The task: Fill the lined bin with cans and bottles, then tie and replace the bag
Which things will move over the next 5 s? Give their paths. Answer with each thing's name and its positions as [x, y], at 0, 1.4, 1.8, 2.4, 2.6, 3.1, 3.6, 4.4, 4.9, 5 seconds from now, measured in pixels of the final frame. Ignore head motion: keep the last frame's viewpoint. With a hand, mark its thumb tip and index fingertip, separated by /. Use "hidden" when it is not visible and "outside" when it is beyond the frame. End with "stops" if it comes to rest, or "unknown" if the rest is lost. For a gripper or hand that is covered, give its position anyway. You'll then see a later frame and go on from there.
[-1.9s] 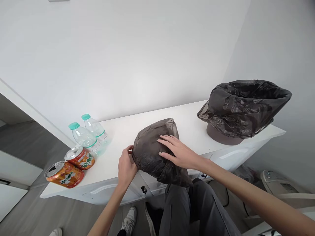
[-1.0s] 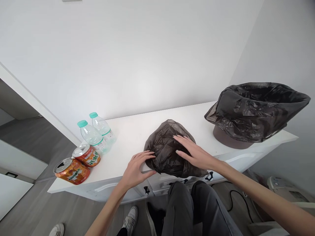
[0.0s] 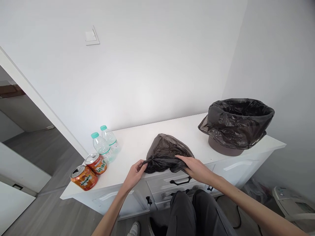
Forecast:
spare black trash bag: [166, 154] [166, 154] [166, 156] [168, 158] [168, 157] [166, 157] [169, 155] [162, 160] [172, 157] [173, 157]
left hand: [148, 163]/[148, 168] [161, 170]/[161, 158] [161, 170]/[161, 160] [162, 172]/[161, 163] [161, 172]/[162, 162] [158, 167]/[161, 159] [158, 164]/[160, 159] [142, 180]/[150, 170] [163, 163]/[175, 157] [166, 158]/[174, 147]
right hand: [186, 167]/[175, 156] [162, 161]/[155, 153] [167, 163]/[163, 154] [166, 163]/[164, 154] [167, 163]/[165, 154] [168, 163]/[166, 153] [168, 162]/[166, 153] [168, 151]/[165, 148] [163, 172]/[158, 171] [168, 165]/[162, 169]

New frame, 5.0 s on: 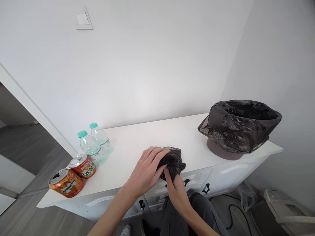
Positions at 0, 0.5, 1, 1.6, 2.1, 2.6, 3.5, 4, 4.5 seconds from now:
spare black trash bag: [172, 163] [166, 159] [160, 164] [158, 168] [156, 166] [153, 164] [192, 126] [195, 128] [195, 128]
black bin liner: [241, 125] [241, 125] [241, 125] [241, 125] [241, 125] [241, 125] [241, 125] [241, 125] [234, 125]
left hand: [164, 165]/[174, 153] [160, 181]/[163, 165] [150, 180]/[156, 172] [147, 163]/[148, 155] [151, 182]/[154, 164] [133, 163]/[134, 156] stops
right hand: [166, 171]/[159, 176] [167, 161]/[170, 152] [165, 181]/[163, 164] [166, 165]/[165, 154] [156, 172]/[149, 162] [146, 186]/[143, 170] [187, 127]/[189, 127] [187, 144]/[188, 134] [244, 121]/[242, 109]

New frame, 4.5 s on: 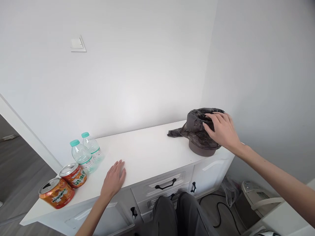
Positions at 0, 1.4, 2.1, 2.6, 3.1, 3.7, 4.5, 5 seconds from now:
purple waste bin: [206, 134] [144, 145] stops
black bin liner: [205, 128] [143, 140] stops
left hand: [124, 170]/[124, 162] [123, 171]/[123, 163] [123, 172]/[125, 166] [123, 172]/[126, 168] [124, 172]/[127, 170] [126, 170]/[126, 166] [104, 151]/[104, 146] [92, 138]/[84, 137]
right hand: [205, 124]/[204, 116] [176, 151]/[176, 149] [174, 156]/[173, 154] stops

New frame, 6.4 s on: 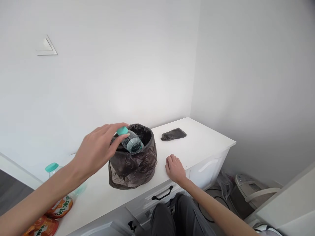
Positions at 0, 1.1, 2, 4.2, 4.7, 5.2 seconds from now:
clear bottle with teal cap: [66, 183] [66, 183] [76, 146] [145, 144] stops
orange soda can: [61, 206] [61, 206] [61, 206] [62, 199] [121, 136] [129, 149]
left hand: [126, 134]/[127, 125] [70, 162]/[62, 155] [72, 148]/[69, 135] [67, 195]/[61, 191] [126, 142]/[118, 125] [62, 189]/[50, 177]

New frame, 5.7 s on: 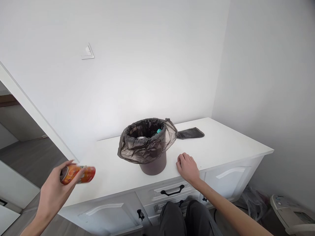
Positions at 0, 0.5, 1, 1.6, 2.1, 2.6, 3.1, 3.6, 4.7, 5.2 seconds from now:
black bin liner: [146, 140] [146, 140] [146, 140] [146, 140] [145, 141] [145, 140] [137, 127] [145, 126] [145, 135] [143, 130]
orange soda can: [79, 174] [114, 152] [144, 133] stops
right hand: [181, 161]/[180, 162] [181, 160]/[180, 161] [181, 160]/[179, 162] [176, 146]/[174, 148] [160, 123]/[164, 123] [161, 128]/[163, 128] [166, 101]/[175, 108] [199, 110]/[201, 120] [163, 121]/[163, 121] [169, 101]/[162, 109]

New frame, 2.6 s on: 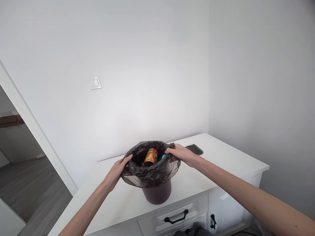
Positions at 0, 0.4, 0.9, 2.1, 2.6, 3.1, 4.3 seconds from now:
black bin liner: [151, 164] [144, 152] [151, 152] [150, 157] [149, 154] [149, 152] [149, 155]
left hand: [133, 155]/[137, 158] [116, 146]/[115, 151] [107, 144]/[107, 150] unknown
right hand: [165, 152]/[167, 152] [169, 130]/[176, 135] [196, 137]/[199, 145] [166, 146]/[166, 143] [171, 130]/[166, 136] [148, 136]/[147, 143] [137, 147]/[139, 150]

